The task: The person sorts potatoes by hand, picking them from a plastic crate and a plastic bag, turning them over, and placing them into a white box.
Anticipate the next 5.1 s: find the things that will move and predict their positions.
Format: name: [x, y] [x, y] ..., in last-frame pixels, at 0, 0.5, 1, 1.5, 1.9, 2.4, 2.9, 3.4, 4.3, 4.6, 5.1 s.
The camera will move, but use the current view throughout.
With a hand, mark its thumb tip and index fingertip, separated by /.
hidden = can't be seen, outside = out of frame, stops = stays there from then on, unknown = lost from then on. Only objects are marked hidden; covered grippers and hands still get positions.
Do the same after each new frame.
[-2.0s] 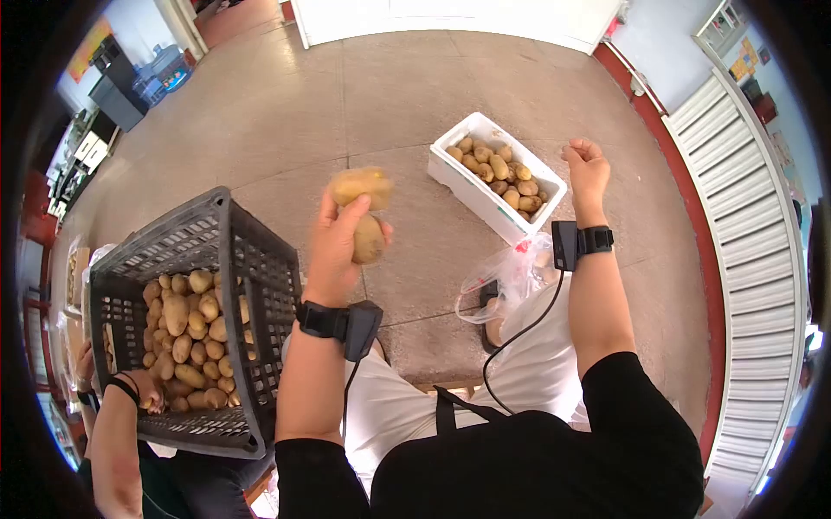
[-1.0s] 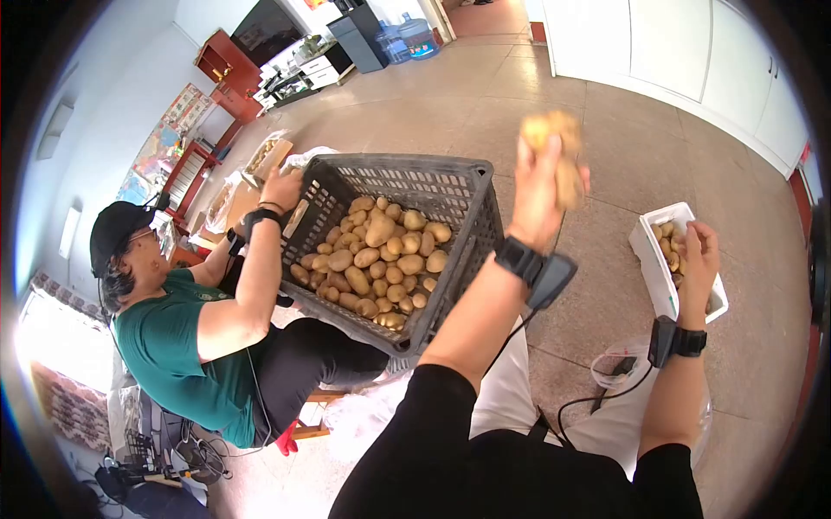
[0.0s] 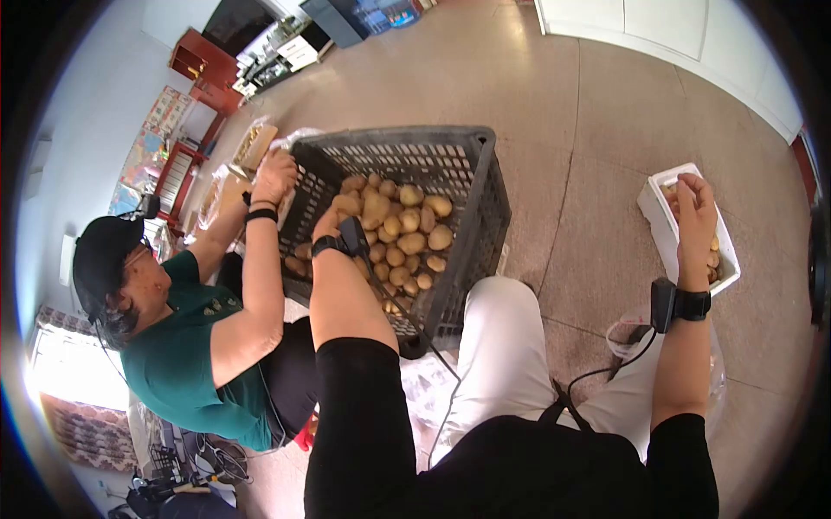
left hand: [334, 199]/[347, 209] [318, 202]/[330, 202] [311, 193]/[328, 198] [313, 181]/[338, 183] [293, 154]/[311, 151] [430, 19]/[450, 25] [594, 173]/[597, 174] [630, 201]/[629, 207] [637, 196]/[639, 204] [644, 197]/[643, 205] [643, 188]/[641, 196]
right hand: [680, 185]/[679, 180] [663, 180]/[663, 173] [675, 185]/[675, 178] [734, 199]/[732, 194] [743, 379]/[741, 376] [655, 408]/[652, 411] [647, 406]/[646, 408] [673, 390]/[673, 389] [695, 338]/[697, 340] [679, 338]/[679, 339] [686, 329]/[689, 332]

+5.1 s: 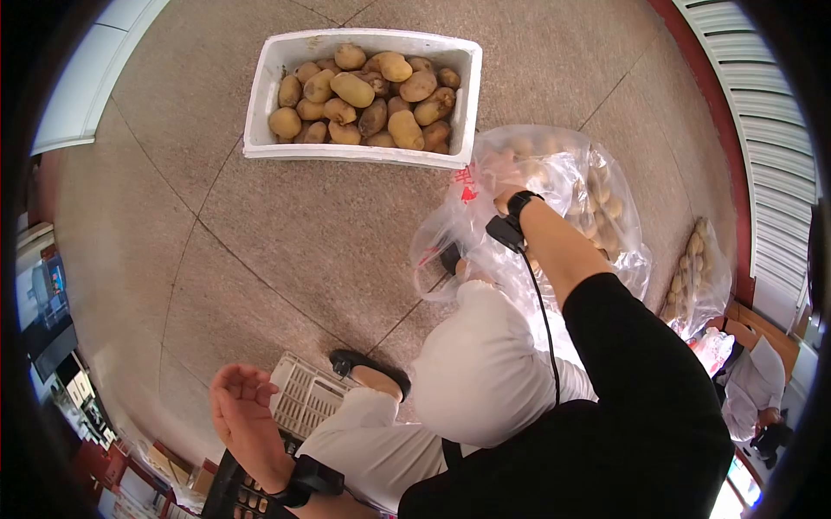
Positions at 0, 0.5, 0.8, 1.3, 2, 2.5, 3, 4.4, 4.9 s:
oval yellow potato: hidden hidden hidden [559, 264] [558, 267] [737, 363] [194, 497] outside outside
round brownish potato: hidden hidden hidden hidden hidden [603, 400] hidden hidden outside
left hand: [222, 389]/[234, 365] [224, 402]/[237, 378] [234, 422]/[247, 397] [255, 471]/[259, 441] [260, 474]/[259, 446] [268, 502]/[277, 491] [396, 514]/[393, 493] [365, 512]/[357, 491] outside/[256, 508]
right hand: [487, 187]/[494, 179] [496, 207]/[499, 201] [505, 232]/[512, 212] [551, 274]/[564, 258] [552, 277]/[564, 264] unknown

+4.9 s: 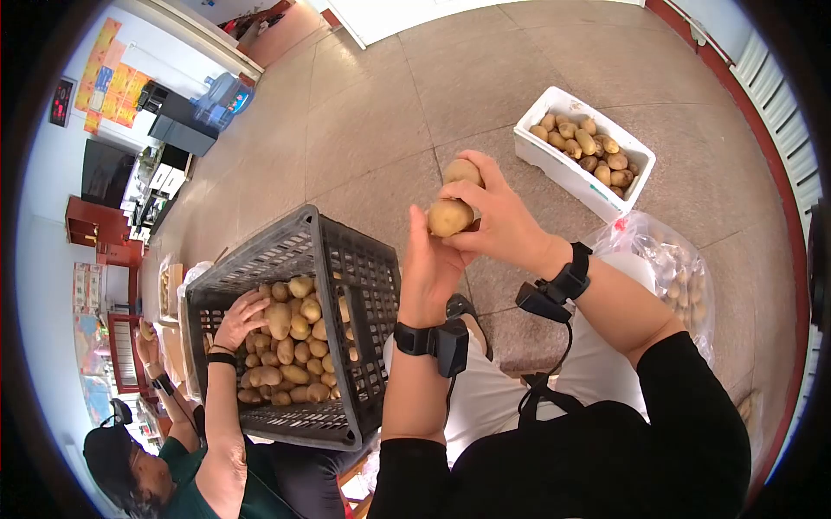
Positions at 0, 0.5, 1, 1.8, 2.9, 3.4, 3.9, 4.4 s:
oval yellow potato: [449, 217] [458, 250] [481, 264] [483, 270] [492, 248] [473, 245] [446, 244] [224, 405]
round brownish potato: [462, 175] [488, 176] [480, 204] [477, 228] [482, 213] [462, 214] [430, 214] [175, 372]
left hand: [411, 206]/[456, 197] [420, 209]/[461, 214] [442, 214]/[492, 222] [470, 219]/[496, 208] [469, 200]/[494, 210] [459, 203]/[467, 202] [423, 208]/[436, 201] [151, 386]/[186, 345]
right hand: [454, 232]/[449, 190] [497, 150]/[479, 175] [475, 212]/[472, 192] [489, 251]/[468, 212] [624, 164]/[629, 137] unknown

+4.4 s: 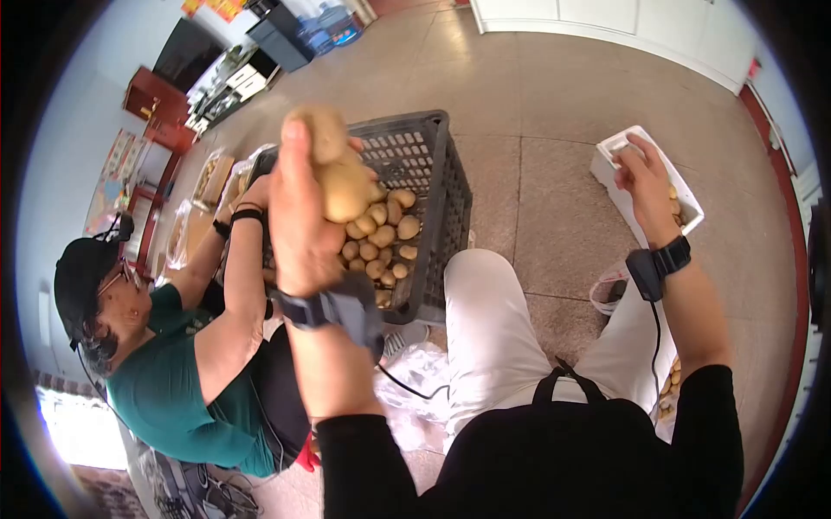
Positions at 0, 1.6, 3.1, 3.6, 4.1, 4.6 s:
handful of yellow potatoes: hidden [690, 350] [630, 349] [635, 338] [640, 337] [710, 343]
left hand: [294, 125]/[335, 127] [582, 126]/[542, 88] [530, 163]/[513, 155] [546, 165]/[523, 155] [546, 164]/[528, 155] [539, 159]/[525, 150]
right hand: [627, 153]/[625, 137] [612, 171]/[613, 160] [632, 355]/[642, 344] [634, 338]/[645, 338] [639, 337]/[649, 338] [721, 346]/[708, 338]

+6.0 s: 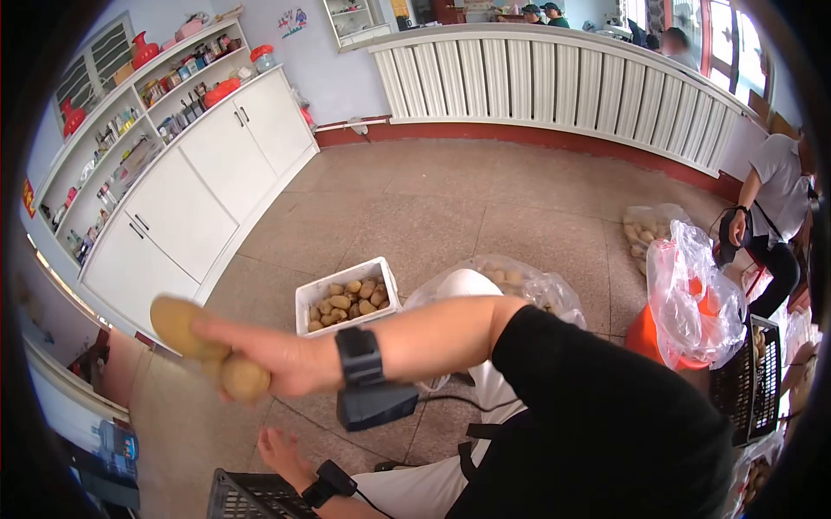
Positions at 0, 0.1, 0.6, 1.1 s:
handful of yellow potatoes: [208, 346] [228, 374] [285, 384] [266, 394]
left hand: [268, 430]/[263, 428] [268, 432]/[264, 429] [275, 418]/[276, 412] [275, 411]/[273, 403]
right hand: [205, 319]/[201, 353] [222, 353]/[215, 376] [280, 380]/[282, 385] [276, 406]/[268, 384]

